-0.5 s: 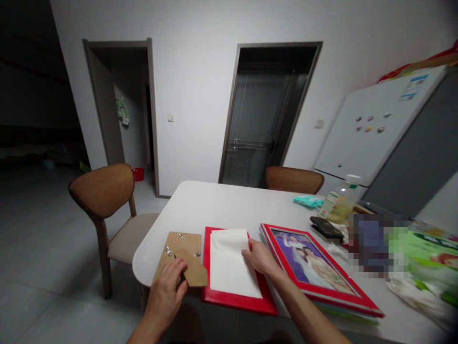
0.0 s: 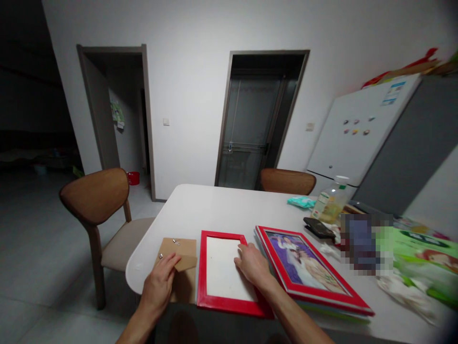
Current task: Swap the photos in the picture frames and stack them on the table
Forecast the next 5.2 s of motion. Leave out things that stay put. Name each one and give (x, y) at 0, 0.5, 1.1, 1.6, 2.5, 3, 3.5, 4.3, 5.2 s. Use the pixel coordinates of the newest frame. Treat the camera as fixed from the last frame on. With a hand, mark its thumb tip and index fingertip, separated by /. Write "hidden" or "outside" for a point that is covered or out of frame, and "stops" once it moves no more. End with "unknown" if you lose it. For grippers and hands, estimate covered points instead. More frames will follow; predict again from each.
brown backing board with stand: (177, 269) (209, 256) (233, 268) (231, 268) (228, 268) (228, 269) (227, 267) stops
white paper liner sheet: (228, 269) (241, 287) hidden hidden hidden hidden hidden hidden hidden
left hand: (170, 268)/(180, 258) (216, 256)/(227, 247) (231, 307)/(228, 269) (216, 298)/(217, 270) (218, 311)/(218, 281) stops
right hand: (240, 258)/(240, 249) (229, 265)/(226, 246) (244, 256)/(244, 258) (242, 256)/(243, 258) (264, 310)/(245, 288) (245, 261)/(240, 266) (245, 265)/(240, 269) (235, 294)/(223, 296) (208, 258)/(209, 267)

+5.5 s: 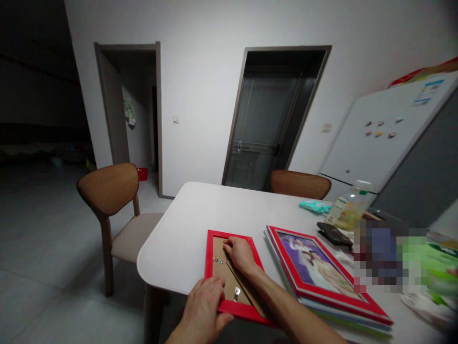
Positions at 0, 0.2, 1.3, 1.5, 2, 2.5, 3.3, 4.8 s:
red picture frame for the red-dress couple photo: (238, 274) (236, 274) (252, 244) (291, 249) (327, 262) (274, 232) (246, 209) (242, 213)
photo of couple in red dress and dark suit: hidden hidden hidden (291, 246) (325, 260) (275, 230) (246, 207) (244, 211)
red picture frame with purple wedding photo: (319, 267) (319, 267) (319, 267) (319, 267) (319, 267) (272, 257) (244, 213) (244, 213)
light blue picture frame: (326, 311) (326, 311) (326, 311) (326, 311) (326, 311) (272, 263) (245, 232) (245, 232)
green picture frame: (339, 323) (339, 323) (339, 323) (339, 323) (339, 323) (275, 268) (251, 236) (251, 236)
left hand: (226, 321)/(226, 283) (226, 322)/(227, 285) (264, 274)/(255, 264) (289, 259)/(259, 234) (312, 287)/(295, 259) (254, 259)/(249, 235) (236, 214)/(224, 199) (233, 223)/(235, 234)
right hand: (225, 244)/(223, 247) (227, 240)/(228, 243) (258, 263)/(243, 259) (312, 252)/(299, 238) (346, 262)/(336, 259) (297, 241)/(291, 238) (262, 208)/(268, 191) (244, 234)/(241, 228)

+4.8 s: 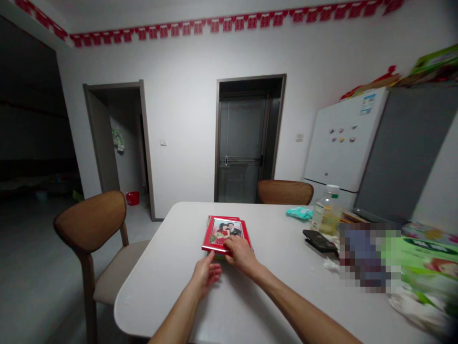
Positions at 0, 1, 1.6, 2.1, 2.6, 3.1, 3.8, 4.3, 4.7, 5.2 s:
red picture frame for the red-dress couple photo: (225, 234) (236, 309) (236, 311) (236, 310) (232, 308) (233, 310) (234, 313) (238, 315) (244, 329) (239, 311)
brown backing board with stand: hidden (233, 323) (233, 324) (230, 328) (223, 322) (225, 319) (222, 324) (225, 327) (217, 323) (175, 310)
left hand: (215, 247)/(219, 258) outside/(258, 335) outside/(224, 333) outside/(222, 321) outside/(224, 333) outside/(224, 323) outside/(223, 334) outside/(224, 324) (216, 324)/(212, 291) (170, 304)/(167, 284)
right hand: (229, 256)/(226, 251) (259, 306)/(250, 283) (259, 306)/(250, 295) (253, 293)/(248, 286) (234, 340)/(228, 339) (212, 292)/(211, 298) (228, 276)/(225, 269) (238, 314)/(233, 298) (228, 301)/(224, 286) (259, 300)/(257, 285)

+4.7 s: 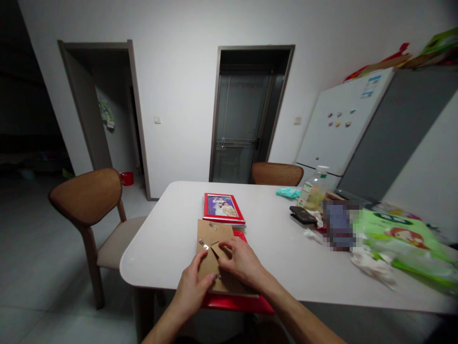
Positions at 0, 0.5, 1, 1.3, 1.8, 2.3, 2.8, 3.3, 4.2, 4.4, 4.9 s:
red picture frame for the red-dress couple photo: (235, 277) (230, 267) (236, 267) (237, 265) (241, 260) (241, 268) (242, 269) (241, 267) (241, 273) stops
brown backing board with stand: (222, 257) (181, 257) (180, 262) (172, 263) stops
white paper liner sheet: hidden (228, 265) (234, 265) (236, 262) (226, 243) (183, 255) (183, 259) (185, 250) (205, 237) (226, 249) (239, 261)
left hand: (212, 274)/(208, 251) (172, 261)/(167, 247) (169, 268)/(167, 250) (241, 300)/(234, 264) (227, 272)/(232, 247) (187, 273)/(184, 257) (186, 275)/(184, 257) (201, 296)/(211, 265) (194, 247)/(197, 242) (213, 259)/(217, 253) (224, 291)/(224, 266)
right hand: (222, 258)/(218, 247) (248, 257)/(246, 247) (256, 259)/(254, 240) (254, 255)/(245, 244) (251, 245)/(249, 238) (258, 255)/(252, 250) (259, 255)/(256, 249) (258, 257)/(254, 250) (225, 257)/(219, 260) (242, 247)/(240, 242) (249, 248)/(245, 239)

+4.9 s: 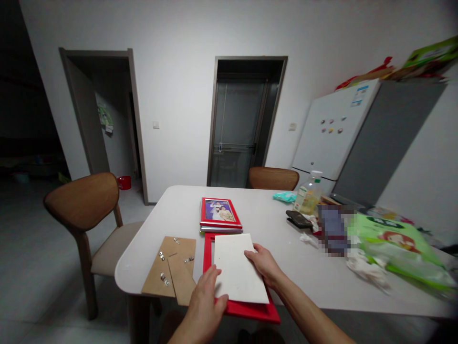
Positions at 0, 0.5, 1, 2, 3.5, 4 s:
red picture frame for the red-dress couple photo: (237, 276) (237, 276) (235, 274) (234, 273) (228, 272) (229, 268)
brown backing board with stand: (172, 268) (172, 268) (173, 268) (232, 268) (227, 270) (228, 265)
left hand: (221, 298)/(222, 271) (228, 320)/(231, 288) (184, 308)/(190, 273) (227, 300)/(228, 280) (225, 321)/(221, 293) (227, 316)/(221, 296)
right hand: (246, 253)/(243, 245) (242, 250)/(240, 248) (234, 258)/(232, 251) (258, 293)/(244, 272) (244, 275)/(236, 267) (235, 309)/(226, 293)

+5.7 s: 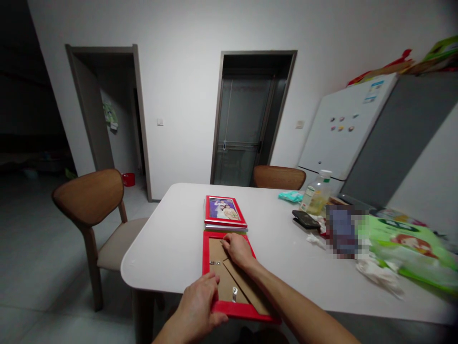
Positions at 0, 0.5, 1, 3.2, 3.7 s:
red picture frame for the red-dress couple photo: (235, 273) (234, 275) (237, 258) (302, 260) (302, 260)
brown backing board with stand: (231, 270) (231, 272) (236, 254) hidden hidden
red picture frame with purple wedding photo: (225, 209) (225, 209) (225, 209) (232, 221) (230, 249)
left hand: (224, 324)/(221, 285) (230, 328)/(225, 285) (248, 291)/(249, 268) (216, 241)/(215, 233) (226, 240)/(218, 223)
right hand: (224, 241)/(224, 246) (226, 236)/(227, 241) (260, 251)/(253, 251) (247, 224)/(244, 221) (242, 286)/(235, 256)

